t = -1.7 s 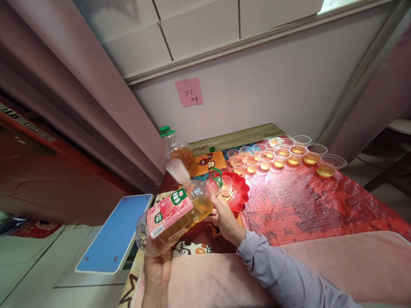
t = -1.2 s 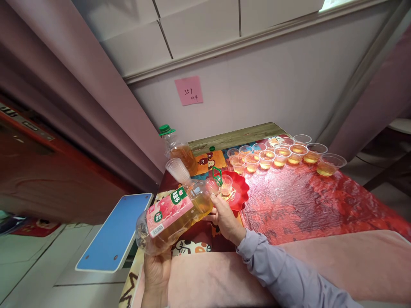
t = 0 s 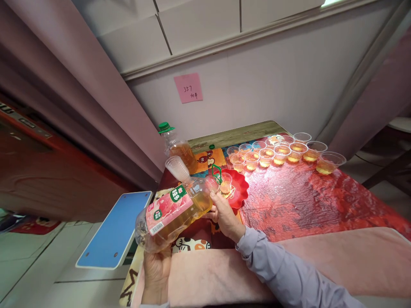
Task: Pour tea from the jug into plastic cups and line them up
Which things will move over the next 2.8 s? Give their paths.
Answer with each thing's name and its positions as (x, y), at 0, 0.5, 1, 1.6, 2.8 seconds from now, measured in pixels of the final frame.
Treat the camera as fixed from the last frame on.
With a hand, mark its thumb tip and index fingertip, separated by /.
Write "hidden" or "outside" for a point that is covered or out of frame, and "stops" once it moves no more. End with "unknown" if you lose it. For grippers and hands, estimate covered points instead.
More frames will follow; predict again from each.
left hand: (153, 230)/(154, 216) (154, 228)/(156, 213) (156, 227)/(157, 212) (155, 227)/(156, 212) (138, 240)/(157, 215)
right hand: (210, 191)/(205, 189) (210, 192)/(205, 190) (211, 191)/(204, 190) (210, 191)/(205, 189) (204, 197)/(203, 185)

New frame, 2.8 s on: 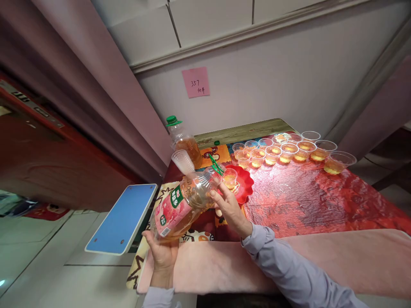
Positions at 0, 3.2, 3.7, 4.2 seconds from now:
clear tea jug with pink label and green handle: (185, 203) hidden hidden (165, 206)
clear plastic cup: (229, 180) (312, 160) stops
right hand: (210, 189)/(208, 178) (304, 159)/(315, 153) (305, 160)/(315, 152) (308, 157)/(317, 153)

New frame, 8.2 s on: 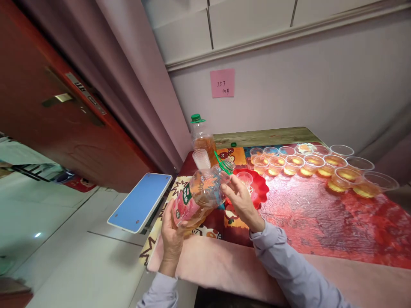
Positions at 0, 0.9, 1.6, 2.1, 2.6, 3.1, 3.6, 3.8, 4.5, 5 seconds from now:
left hand: (183, 218)/(171, 201) (168, 202)/(177, 196) (155, 206)/(165, 200) (157, 200)/(167, 194) (161, 198)/(169, 193) (164, 195)/(172, 192) stops
right hand: (220, 185)/(219, 180) (229, 180)/(224, 175) (228, 183)/(219, 182) (230, 182)/(221, 180) stops

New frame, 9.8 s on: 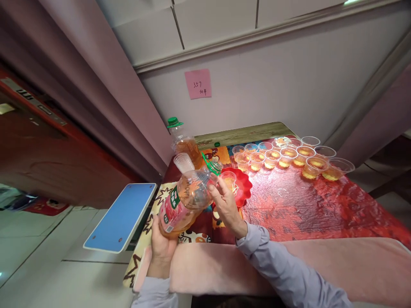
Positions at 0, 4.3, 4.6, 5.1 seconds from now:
clear tea jug with pink label and green handle: (188, 199) (172, 198) (174, 199) (174, 201)
left hand: (156, 212)/(167, 203) (178, 224)/(158, 211) stops
right hand: (207, 186)/(208, 177) (272, 168)/(278, 151) (223, 174)/(223, 164) (184, 165)/(183, 167)

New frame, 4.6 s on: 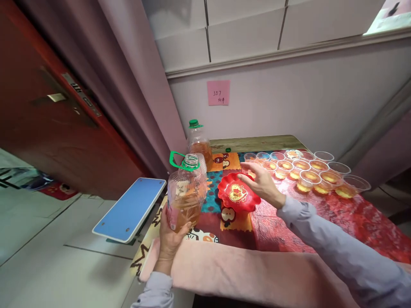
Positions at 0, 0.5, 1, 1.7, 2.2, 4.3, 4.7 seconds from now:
clear tea jug with pink label and green handle: (186, 194) (186, 196) (188, 196) (185, 195) (184, 194) (200, 200) (193, 203)
clear plastic cup: hidden hidden (197, 158) (239, 187) (239, 188) (245, 182) (245, 182)
right hand: (238, 175)/(238, 166) (200, 163)/(198, 165) (200, 162)/(199, 164) (242, 190)/(244, 191) (240, 191)/(244, 174) (230, 185)/(224, 180) (228, 186)/(221, 189)

